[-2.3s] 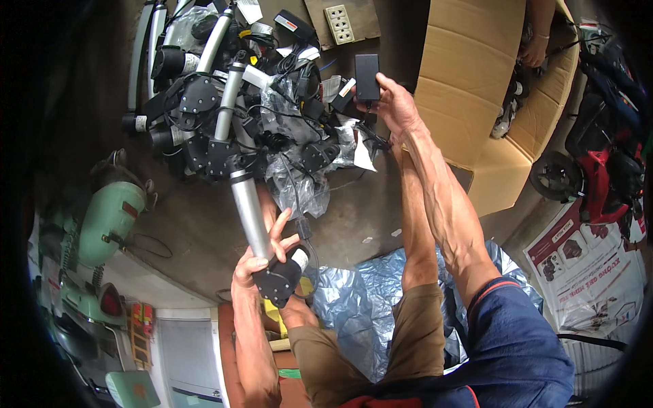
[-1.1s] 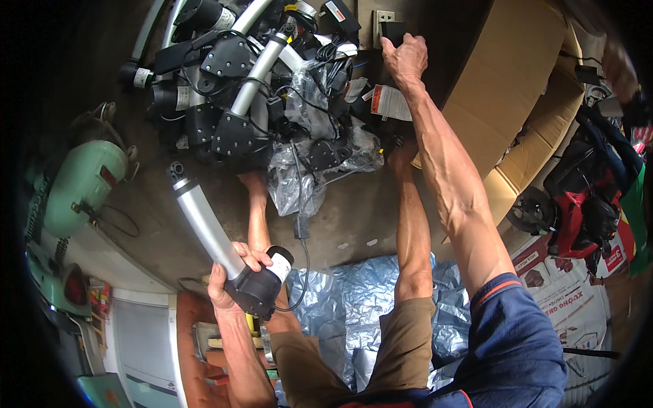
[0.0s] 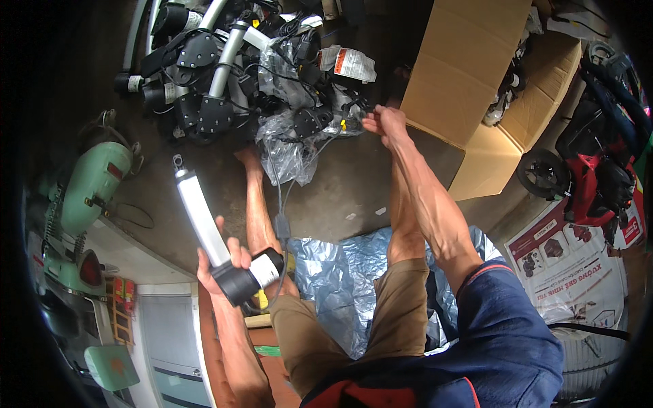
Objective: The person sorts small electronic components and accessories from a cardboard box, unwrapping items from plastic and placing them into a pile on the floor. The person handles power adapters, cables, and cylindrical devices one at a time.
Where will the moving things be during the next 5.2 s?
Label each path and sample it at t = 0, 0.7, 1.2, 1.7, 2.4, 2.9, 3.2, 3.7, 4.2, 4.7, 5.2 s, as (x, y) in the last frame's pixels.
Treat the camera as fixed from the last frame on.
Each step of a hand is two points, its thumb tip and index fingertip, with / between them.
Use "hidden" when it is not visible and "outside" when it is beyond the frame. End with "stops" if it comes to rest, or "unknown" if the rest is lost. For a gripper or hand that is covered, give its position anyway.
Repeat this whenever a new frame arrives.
silver cylindrical linear actuator with black motor: (216, 250) (252, 287) (287, 319) (238, 295) (278, 179) (294, 168) (304, 166) (300, 165) (306, 161) (282, 153) (266, 141)
blue-button hand controller in clear plastic: (286, 158) (286, 158) (280, 159) (297, 185) (310, 182) (316, 167) (322, 169) (319, 168) (320, 169) (293, 163) (295, 148)
left hand: (195, 248)/(220, 215) (231, 297)/(259, 269) (269, 341)/(304, 323) (226, 313)/(246, 279) (270, 187)/(283, 170) (280, 161)/(291, 158) (288, 163)/(297, 161) (287, 166)/(295, 161) (295, 171)/(299, 161) (277, 164)/(277, 151) (272, 161)/(263, 146)
right hand: (377, 106)/(374, 107) (329, 142)/(323, 141) (301, 141)/(290, 143) (307, 195)/(298, 176) (316, 170)/(314, 152) (311, 170)/(316, 142) (317, 165)/(320, 146) (312, 168)/(316, 143) (310, 170)/(314, 148) (289, 156)/(295, 133) (299, 129)/(304, 120)

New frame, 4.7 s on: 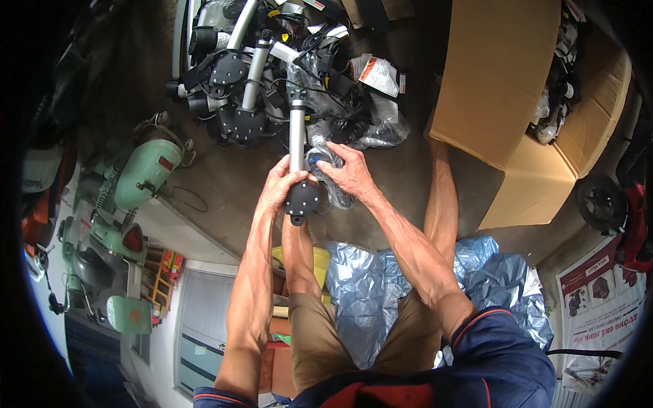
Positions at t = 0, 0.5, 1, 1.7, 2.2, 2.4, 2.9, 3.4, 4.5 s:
silver cylindrical linear actuator with black motor: (298, 163) (295, 149) (300, 140) (300, 131) (300, 131) hidden hidden hidden hidden
black power adapter with orange-striped tag: (373, 12) (373, 12) (379, 10) (387, 6) hidden hidden hidden hidden hidden
blue-button hand controller in clear plastic: (326, 170) (330, 155) stops
square-tube linear actuator with glossy black motor: hidden (363, 4) (363, 4) (363, 4) outside (274, 17) (245, 76) outside (255, 204)
black power adapter with white tag: hidden hidden hidden hidden outside outside hidden hidden (354, 107)
hand controller and coiled cord in clear bag: hidden hidden hidden hidden hidden hidden hidden (502, 51) (312, 248)
left hand: (306, 171)/(308, 158) (308, 166)/(302, 152) (311, 158)/(300, 143) (343, 67)/(346, 58) outside (291, 4)/(298, 7) (269, 95)/(259, 26) (305, 27)/outside (255, 238)/(267, 226)
right hand: (320, 164)/(329, 141) (329, 139)/(336, 130) (370, 7)/(392, 0) (375, 28)/(404, 23) (419, 54)/(422, 45) (548, 44)/(572, 53) unknown

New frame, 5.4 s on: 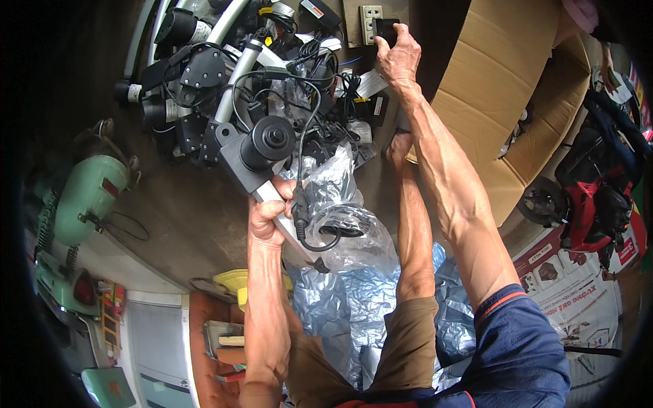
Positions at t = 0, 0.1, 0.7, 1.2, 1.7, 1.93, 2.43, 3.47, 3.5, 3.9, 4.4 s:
square-tube linear actuator with glossy black motor: (265, 184) (262, 186) (242, 213) (257, 207) (267, 192) (277, 186) (278, 188) (289, 195) (289, 194) (270, 192) (253, 168)
hand controller and coiled cord in clear bag: (340, 209) (336, 210) (321, 227) (326, 227) (335, 220) (341, 214) (342, 217) (348, 222) (349, 222) (319, 202) (323, 181)
left hand: (279, 208)/(288, 195) (275, 211)/(283, 199) (259, 228)/(265, 214) (277, 226)/(279, 213) (283, 213)/(281, 202) (288, 208)/(287, 198) (292, 204)/(292, 196) (298, 202)/(297, 195) (297, 202)/(296, 194) (292, 199)/(284, 194) (259, 178)/(245, 175)
right hand: (377, 36)/(394, 25) (376, 37)/(392, 28) (359, 60)/(372, 49) (334, 212)/(317, 185) (339, 219)/(319, 182) (342, 214)/(323, 178) (344, 210)/(327, 178) (345, 209)/(331, 182) (346, 210)/(331, 182) (319, 208)/(308, 186) (368, 38)/(394, 34)

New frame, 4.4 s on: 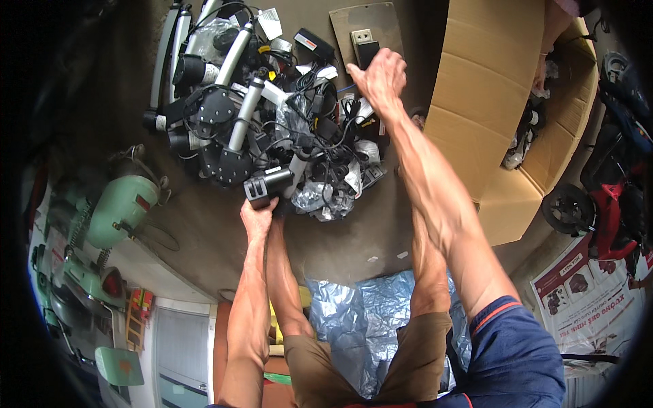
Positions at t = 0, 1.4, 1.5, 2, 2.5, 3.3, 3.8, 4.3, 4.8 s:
square-tube linear actuator with glossy black motor: (267, 191) (303, 197) stops
black power adapter with white tag: (368, 54) (368, 110) (388, 107) (388, 107) (388, 107) hidden hidden hidden hidden
wide silver linear actuator with labeled motor: hidden hidden hidden outside outside (197, 175) (216, 285) (237, 245) (228, 245)
black power adapter with large white tag: hidden hidden hidden hidden (595, 75) (566, 113) (461, 177) (389, 59) (372, 61)
black hand controller in long clear bag: hidden hidden hidden (296, 28) outside (248, 186) (242, 296) (266, 252) (258, 251)
left hand: (276, 200)/(264, 196) (279, 160)/(271, 147) (309, 116)/(302, 100) (307, 47)/(246, 32) outside (164, 295)/(163, 220) (188, 347)/(176, 291) (203, 309)/(200, 255) (204, 306)/(201, 253)
right hand: (358, 65)/(383, 56) (370, 94)/(368, 102) (398, 68)/(397, 69) (369, 59)/(384, 45) outside/(456, 2) (619, 181)/(601, 100) (495, 196)/(497, 143) (386, 58)/(402, 51) (365, 70)/(380, 52)

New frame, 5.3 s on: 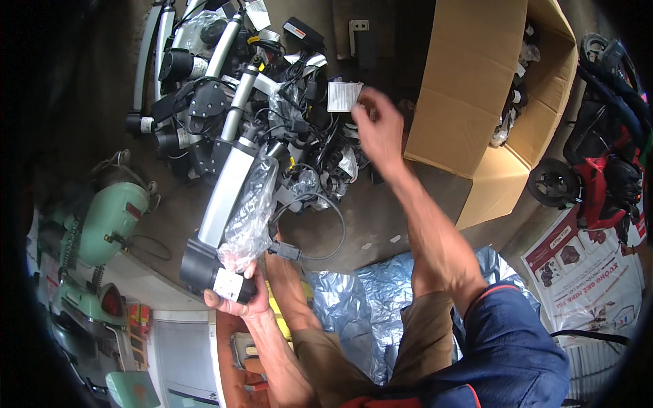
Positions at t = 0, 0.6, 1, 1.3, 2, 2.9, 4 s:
wide silver linear actuator with labeled motor: (218, 219) (213, 300) (226, 278) (238, 251) (247, 230) (255, 231) (279, 224)
black hand controller in long clear bag: (250, 216) (241, 292) (253, 264) (259, 231) (287, 217) (297, 204) (310, 195)
left hand: (206, 295)/(203, 252) (207, 373)/(211, 348) (209, 344)/(222, 328) (212, 323)/(223, 302) (220, 295)/(236, 267) (226, 269)/(244, 240) (248, 271)/(262, 245)
right hand: (356, 107)/(363, 94) (309, 198)/(301, 201) (303, 292)/(270, 262) (291, 274)/(276, 235) (317, 227)/(292, 212) (325, 221)/(325, 197) (326, 218)/(331, 206)

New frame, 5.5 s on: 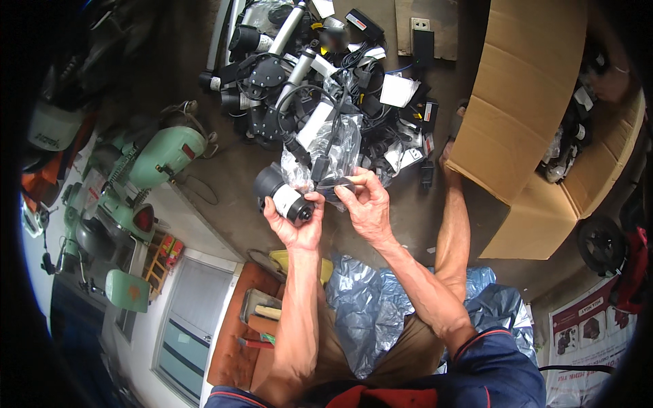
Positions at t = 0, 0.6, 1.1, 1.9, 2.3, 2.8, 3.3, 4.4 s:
wide silver linear actuator with labeled motor: (296, 161) (289, 147) (314, 133) hidden hidden hidden hidden hidden
black power adapter with large white tag: (422, 47) (426, 43) (436, 31) hidden hidden hidden hidden hidden
black hand controller in long clear bag: (329, 163) (335, 156) (347, 154) (347, 154) hidden hidden hidden hidden
gray cylindrical linear actuator with black gearbox: hidden hidden hidden hidden hidden outside (577, 107) (343, 161)
left hand: (264, 198)/(282, 187) (290, 164)/(304, 167) (323, 164)/(319, 155) (475, 99)/(452, 64) unknown
right hand: (338, 191)/(345, 183) (415, 50)/(444, 47) (427, 36)/(453, 32) (603, 168)/(603, 162) (517, 18)/(477, 8) (536, 10)/outside (618, 85)/(601, 58) (439, 61)/(461, 56)

